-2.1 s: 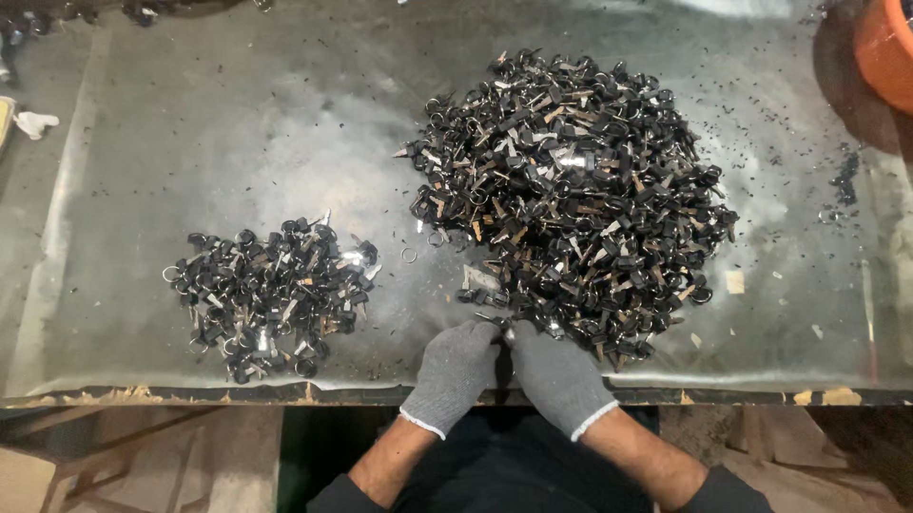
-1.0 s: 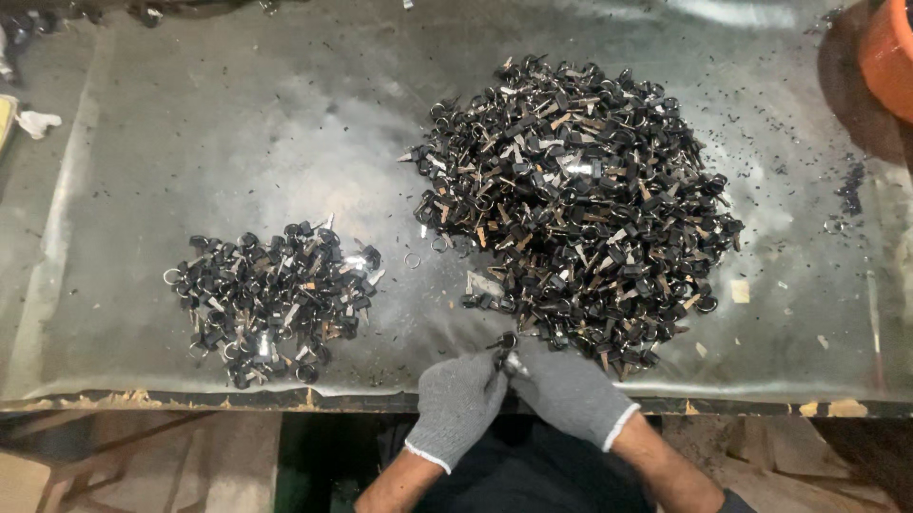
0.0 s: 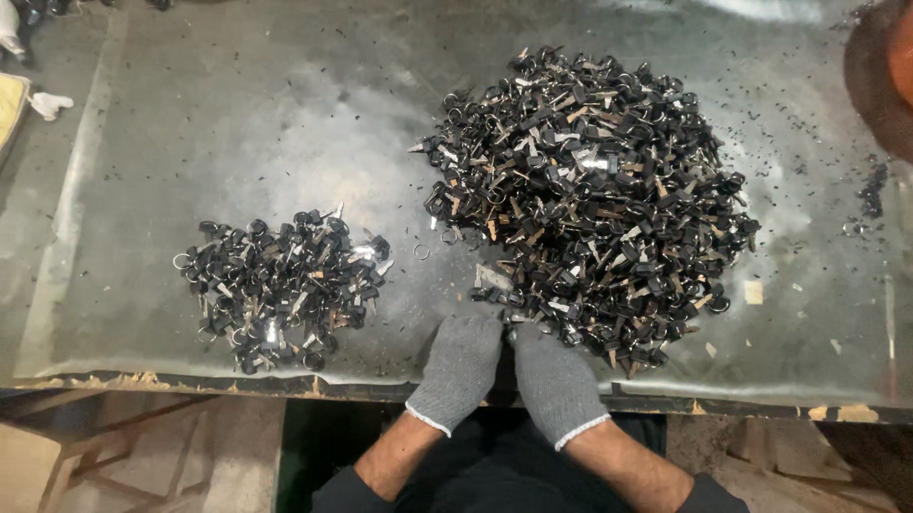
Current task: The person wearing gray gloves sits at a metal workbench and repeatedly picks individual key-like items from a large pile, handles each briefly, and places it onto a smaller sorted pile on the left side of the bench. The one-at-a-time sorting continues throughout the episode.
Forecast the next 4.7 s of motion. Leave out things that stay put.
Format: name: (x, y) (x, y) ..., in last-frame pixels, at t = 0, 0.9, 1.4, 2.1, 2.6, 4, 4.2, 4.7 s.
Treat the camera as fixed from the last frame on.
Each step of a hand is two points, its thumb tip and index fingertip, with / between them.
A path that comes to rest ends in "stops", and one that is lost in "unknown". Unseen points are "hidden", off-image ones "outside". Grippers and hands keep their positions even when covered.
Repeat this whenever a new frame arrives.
small silver metal tool: (512, 335) (517, 354) (519, 365) (523, 363) (523, 366) (508, 372) (506, 373) (503, 378)
black-headed keys on a ring: (506, 321) (500, 358) (514, 350) (513, 352) (444, 344) hidden hidden hidden
black-headed keys on a ring: (488, 295) (488, 295) (488, 295) (488, 295) (488, 295) (504, 366) stops
left hand: (490, 346)/(494, 337) (490, 370)/(495, 361) (500, 373)/(514, 344) (508, 372)/(504, 373) (460, 350)/(452, 355) (488, 377)/(492, 368) (488, 378)/(493, 370) (488, 386)/(497, 364)
right hand: (528, 353)/(529, 344) (514, 375)/(514, 366) (526, 387)/(535, 370) (531, 379)/(535, 357) (525, 385)/(532, 357) (519, 383)/(522, 362) (520, 382)/(522, 369) (511, 393)/(514, 373)

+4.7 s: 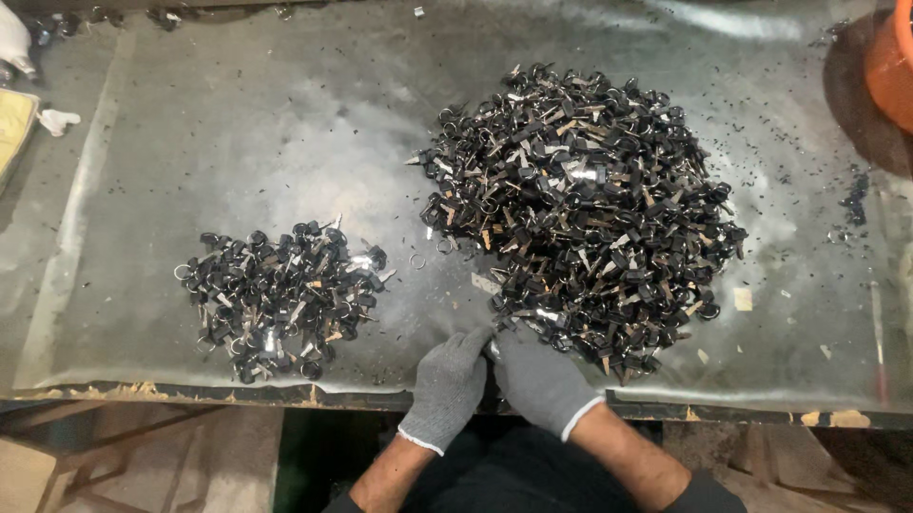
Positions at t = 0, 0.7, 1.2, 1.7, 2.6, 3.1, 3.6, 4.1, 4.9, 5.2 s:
small silver metal tool: (495, 349) (500, 356) (505, 366) (506, 356) (492, 356) (496, 367) (501, 354) (492, 366) (497, 363) (499, 363)
black-headed keys on a ring: (496, 331) (488, 338) (497, 340) (497, 335) (489, 340) (496, 351) (497, 342) (490, 355) (498, 345) (500, 349)
left hand: (478, 357)/(487, 331) (469, 356)/(467, 352) (505, 345)/(502, 327) (487, 350)/(483, 339) (476, 360)/(474, 353) (481, 372)/(474, 354) (486, 365)/(490, 355) (476, 373)/(486, 353) (475, 376)/(489, 355) (482, 376)/(487, 361)
right hand: (504, 365)/(507, 345) (500, 374)/(510, 366) (507, 381)/(513, 345) (505, 374)/(515, 344) (508, 360)/(513, 347) (503, 383)/(503, 375) (514, 372)/(511, 335) (501, 381)/(503, 362) (508, 377)/(508, 370) (516, 372)/(526, 352)

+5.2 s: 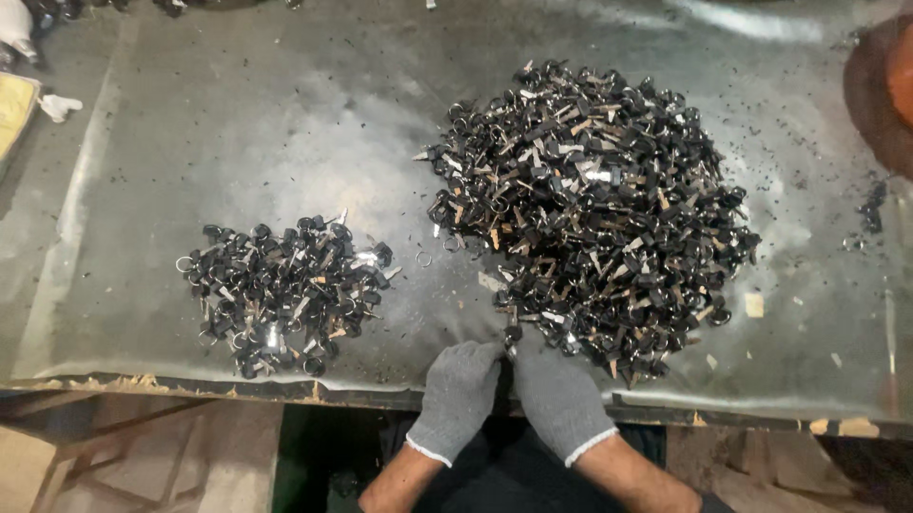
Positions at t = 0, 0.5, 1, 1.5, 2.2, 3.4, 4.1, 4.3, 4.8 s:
small silver metal tool: (512, 351) (531, 356) (567, 378) (560, 383) hidden hidden hidden hidden (524, 355)
black-headed keys on a ring: (512, 336) (452, 330) (391, 323) stops
black-headed keys on a ring: hidden (503, 292) (546, 361) (534, 368) (523, 340) (513, 349) stops
left hand: (494, 365)/(500, 348) (496, 302)/(491, 285) (522, 386)/(521, 371) (505, 370)/(507, 351) (507, 354)/(515, 334) (498, 362)/(505, 346) stops
right hand: (531, 361)/(542, 340) (526, 373)/(534, 349) (548, 399)/(530, 331) (531, 397)/(532, 342) (542, 371)/(547, 353) (533, 375)/(540, 360) (533, 372)/(537, 356) (529, 377)/(536, 356) (526, 376)/(536, 361)

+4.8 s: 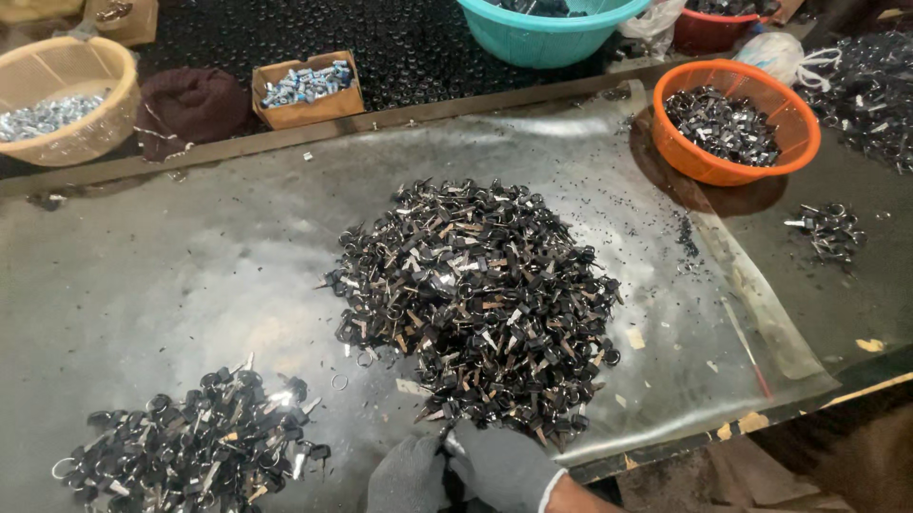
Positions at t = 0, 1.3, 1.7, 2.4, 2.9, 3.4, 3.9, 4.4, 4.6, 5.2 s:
small silver metal tool: (455, 443) hidden hidden hidden (444, 449) (444, 441) (446, 450) (434, 448) (432, 445) (443, 481)
black-headed keys on a ring: (444, 439) (439, 454) (447, 427) (436, 441) (426, 447) (427, 446) (429, 443) (423, 435) (424, 432) (431, 444)
left hand: (434, 461)/(440, 434) (428, 464)/(431, 422) (427, 473)/(435, 429) (425, 468)/(428, 453) (420, 467)/(418, 448) (416, 463)/(417, 447) (416, 469)/(409, 465) (418, 469)/(408, 470) (415, 463)/(407, 468) (417, 456)/(425, 426)
right hand: (463, 466)/(470, 446) (467, 469)/(465, 454) (458, 464)/(461, 453) (457, 468)/(457, 448) (442, 467)/(452, 448) (450, 457)/(457, 440) (444, 469)/(456, 455) (437, 459)/(443, 442) (437, 459)/(449, 441) (446, 498)/(449, 469)

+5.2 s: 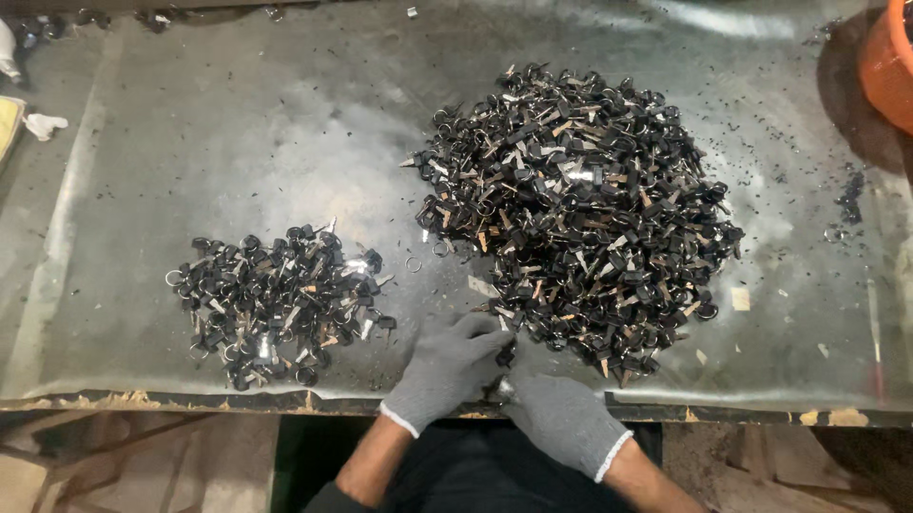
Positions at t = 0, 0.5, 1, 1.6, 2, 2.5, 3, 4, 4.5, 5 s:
small silver metal tool: (505, 388) (520, 360) (505, 345) (514, 354) (520, 362) (503, 345) (508, 344) (514, 347) (513, 337) (508, 346)
black-headed keys on a ring: (505, 353) (500, 340) (500, 329) (497, 335) (499, 340) (492, 328) (490, 328) (500, 334) (500, 323) hidden
left hand: (489, 360)/(502, 335) (494, 355)/(479, 338) (484, 348)/(483, 335) (482, 352)/(480, 346) (489, 355)/(485, 347) (481, 356)/(482, 346) (481, 354)/(483, 342) (484, 359)/(476, 350) (481, 364)/(480, 358) (466, 297)/(468, 267)
right hand: (506, 403)/(513, 378) (518, 375)/(533, 344) (508, 358)/(518, 354) (518, 355)/(523, 338) (511, 374)/(517, 334) (520, 357)/(527, 342) (510, 364)/(505, 323) (515, 353)/(517, 328) (508, 356)/(506, 323) (510, 359)/(512, 335)

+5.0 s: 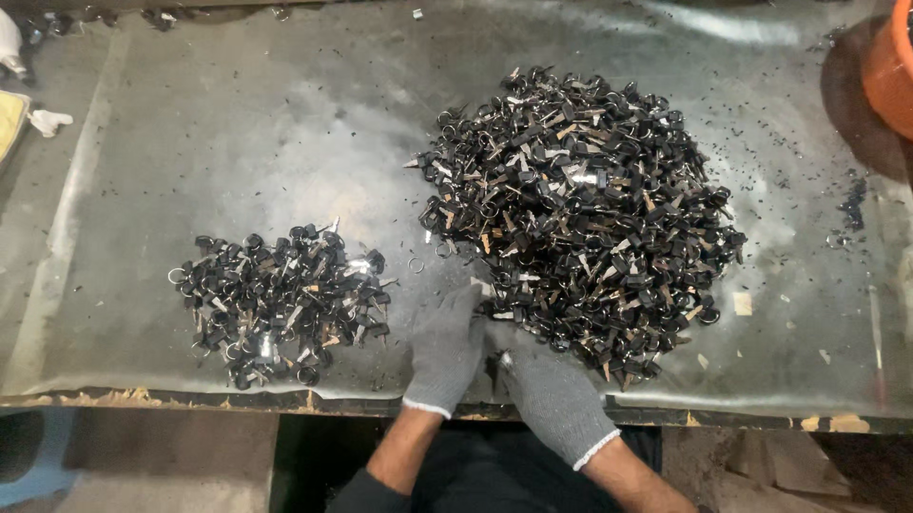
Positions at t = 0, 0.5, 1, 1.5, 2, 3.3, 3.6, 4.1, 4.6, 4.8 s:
small silver metal tool: (506, 359) (523, 348) (518, 383) (508, 351) hidden (502, 351) (508, 352) (519, 345) (508, 352) (512, 339)
black-headed keys on a ring: (486, 308) (502, 341) (498, 340) (500, 333) (499, 334) (501, 337) (504, 331) stops
left hand: (468, 314)/(470, 287) (487, 360)/(497, 317) (486, 358)/(482, 350) (484, 357)/(485, 343) stops
right hand: (508, 371)/(510, 348) (523, 368)/(526, 341) (515, 388)/(509, 363) (504, 366)/(516, 344) (527, 362)/(520, 340) (517, 366)/(520, 357) (515, 368)/(524, 363) (517, 360)/(529, 346) (516, 360)/(530, 355) (509, 360)/(520, 348)

